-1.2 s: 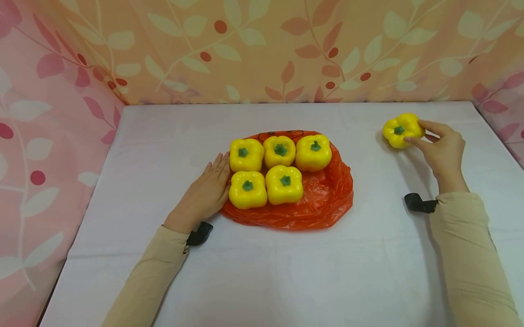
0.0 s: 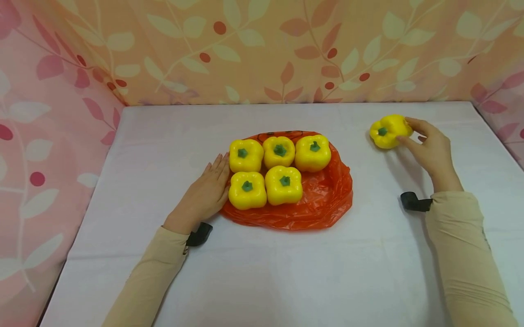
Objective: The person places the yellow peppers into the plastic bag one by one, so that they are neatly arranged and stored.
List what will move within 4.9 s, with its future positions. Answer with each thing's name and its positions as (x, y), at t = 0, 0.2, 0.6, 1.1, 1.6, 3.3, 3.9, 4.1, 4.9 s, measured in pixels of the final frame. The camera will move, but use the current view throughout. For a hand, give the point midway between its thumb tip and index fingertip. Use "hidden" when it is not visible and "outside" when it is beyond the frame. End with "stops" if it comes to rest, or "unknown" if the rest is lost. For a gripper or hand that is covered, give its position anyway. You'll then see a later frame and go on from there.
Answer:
yellow bell pepper: (391, 132) (391, 131) (390, 131) (388, 133) (387, 138) (363, 159) (342, 173) (339, 176) (324, 187)
right hand: (405, 125) (403, 126) (400, 124) (402, 128) (403, 134) (383, 156) (359, 167) (354, 169) (338, 178)

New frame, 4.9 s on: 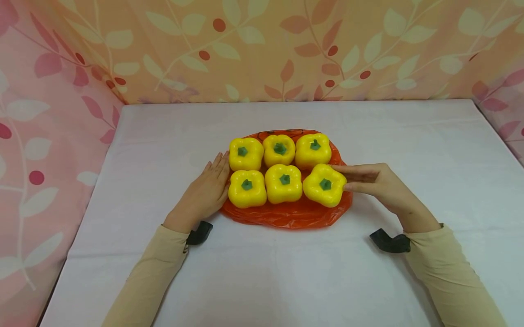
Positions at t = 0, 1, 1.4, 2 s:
right hand: (338, 177) (335, 179) (335, 177) (329, 185)

